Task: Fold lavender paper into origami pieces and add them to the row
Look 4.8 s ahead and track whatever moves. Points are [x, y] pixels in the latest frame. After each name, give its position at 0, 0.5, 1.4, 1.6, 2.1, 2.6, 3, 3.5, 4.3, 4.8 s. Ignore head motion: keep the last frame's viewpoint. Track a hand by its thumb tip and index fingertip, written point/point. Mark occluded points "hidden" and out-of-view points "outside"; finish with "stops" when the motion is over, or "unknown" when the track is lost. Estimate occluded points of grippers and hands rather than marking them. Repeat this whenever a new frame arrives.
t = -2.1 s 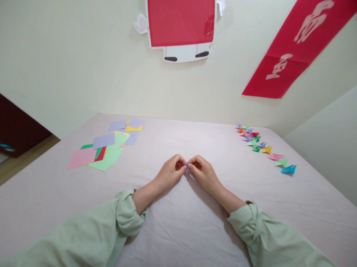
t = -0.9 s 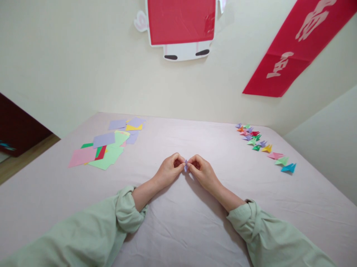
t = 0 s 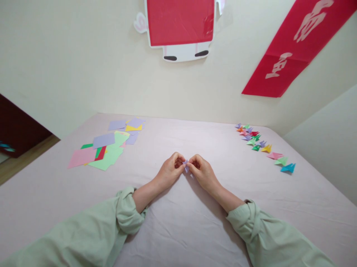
small lavender origami piece: [186, 165] [187, 167] [187, 164] [187, 165] [187, 166] [185, 165] [189, 159] [187, 162] stops

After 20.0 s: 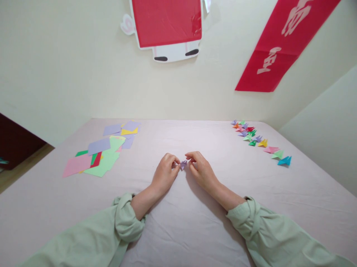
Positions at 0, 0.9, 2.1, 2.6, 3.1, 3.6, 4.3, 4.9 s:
right hand: [192, 165]/[185, 159] [187, 164]/[186, 165] [188, 163]/[187, 165] [187, 165]/[186, 167] stops

